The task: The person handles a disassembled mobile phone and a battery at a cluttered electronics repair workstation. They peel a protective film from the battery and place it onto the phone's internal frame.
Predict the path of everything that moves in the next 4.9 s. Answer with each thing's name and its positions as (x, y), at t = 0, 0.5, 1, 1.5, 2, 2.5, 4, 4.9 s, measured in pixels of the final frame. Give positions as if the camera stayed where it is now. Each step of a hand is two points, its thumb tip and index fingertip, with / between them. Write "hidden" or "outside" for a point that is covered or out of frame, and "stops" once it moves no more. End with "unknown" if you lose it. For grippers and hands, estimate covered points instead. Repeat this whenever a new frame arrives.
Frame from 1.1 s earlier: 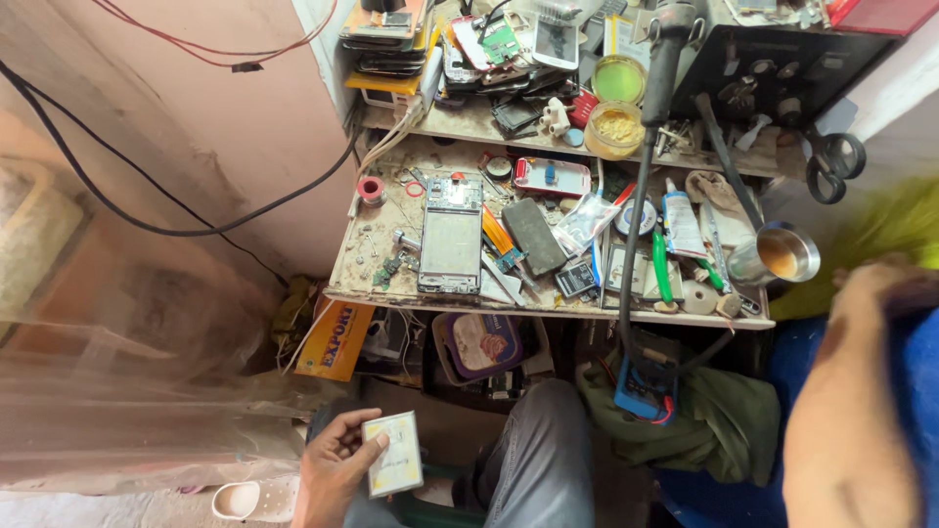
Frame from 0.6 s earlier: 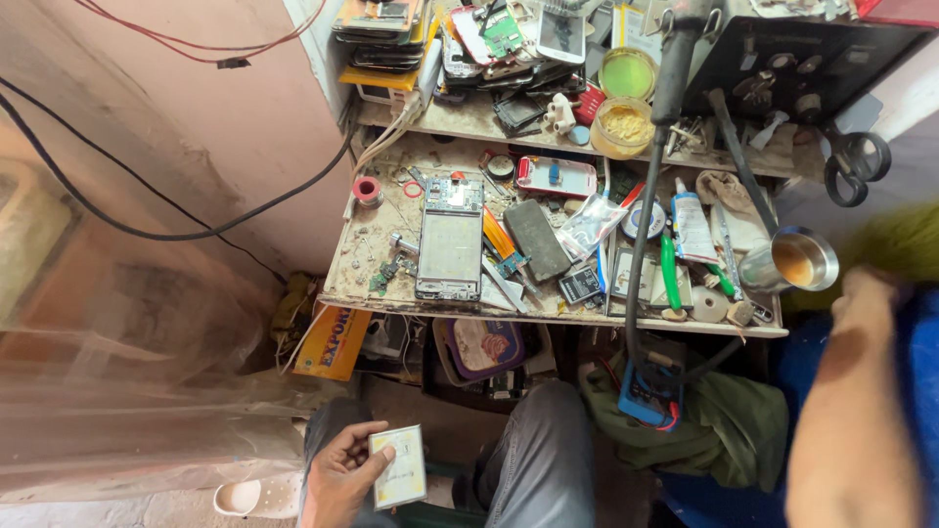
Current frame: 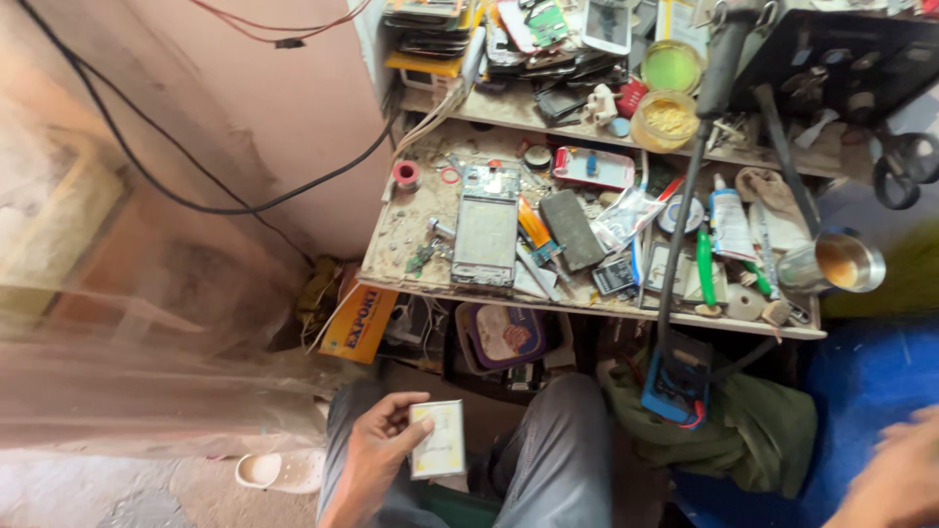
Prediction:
flat silver phone battery: (437, 439) (482, 449) (482, 446) (467, 458) (463, 449) (489, 406) (509, 224) (494, 226)
left hand: (436, 417)/(435, 391) (478, 429)/(480, 402) (484, 478)/(475, 393) (468, 432)/(473, 410) (450, 418)/(460, 399) (428, 438)/(432, 405) (441, 283)/(436, 266) (470, 264)/(464, 230)
right hand: (886, 403)/(900, 390) (483, 486)/(501, 394) (488, 454)/(494, 396) (471, 418)/(477, 408) (490, 416)/(481, 414) (518, 414)/(504, 395) (515, 217)/(525, 204) (500, 228)/(514, 219)

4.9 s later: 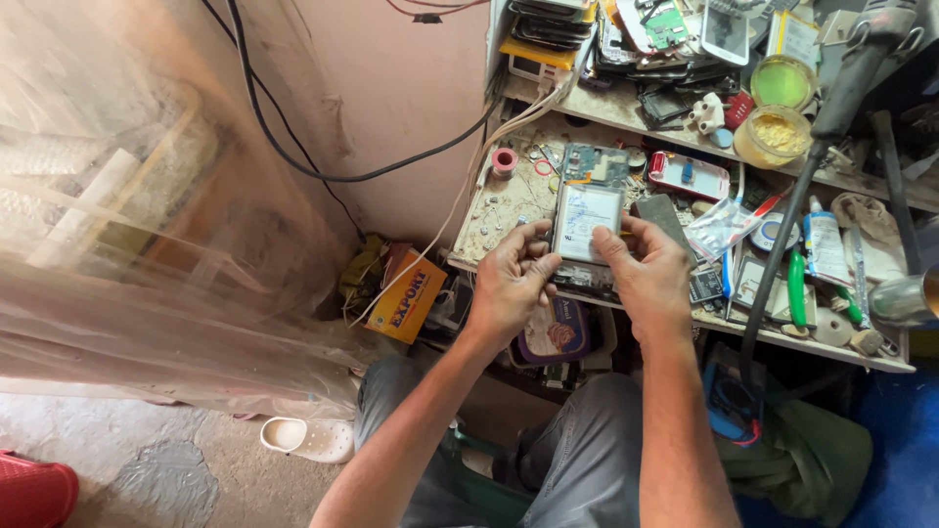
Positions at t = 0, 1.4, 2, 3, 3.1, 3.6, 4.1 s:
flat silver phone battery: (588, 223) (536, 387) (537, 387) (569, 253) (564, 240) (565, 230) (563, 228)
disassembled phone frame: (590, 214) (537, 373) (538, 371) (569, 245) (562, 234) (565, 225) (563, 220)
left hand: (561, 257)/(553, 223) (520, 340)/(525, 349) (529, 339)/(532, 334) (551, 283)/(552, 254) (546, 269)/(547, 241) (552, 258)/(541, 231) (526, 288)/(508, 259)
right hand: (598, 225)/(607, 218) (543, 388)/(535, 376) (540, 384)/(536, 371) (581, 255)/(584, 234) (603, 260)/(615, 242) (710, 187)/(722, 174) outside

